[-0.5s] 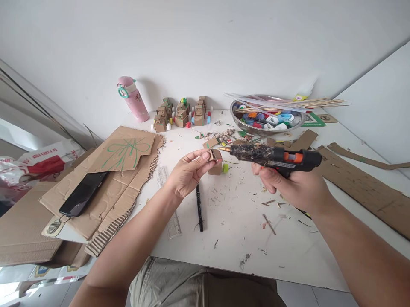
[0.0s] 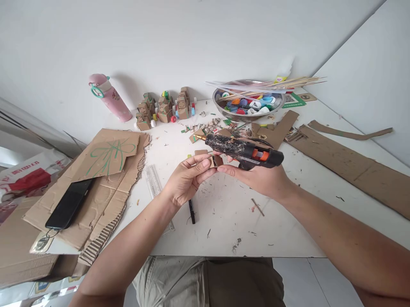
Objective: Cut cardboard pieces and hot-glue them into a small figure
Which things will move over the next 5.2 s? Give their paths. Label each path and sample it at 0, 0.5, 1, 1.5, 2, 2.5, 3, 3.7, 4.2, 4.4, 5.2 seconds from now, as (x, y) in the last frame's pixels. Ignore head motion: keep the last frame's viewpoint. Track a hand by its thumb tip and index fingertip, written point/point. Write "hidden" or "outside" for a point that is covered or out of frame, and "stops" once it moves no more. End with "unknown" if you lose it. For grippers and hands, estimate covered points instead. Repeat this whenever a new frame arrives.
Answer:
left hand: (215, 161)/(209, 157) (217, 161)/(206, 160) (216, 160)/(206, 159) (219, 162)/(206, 161) stops

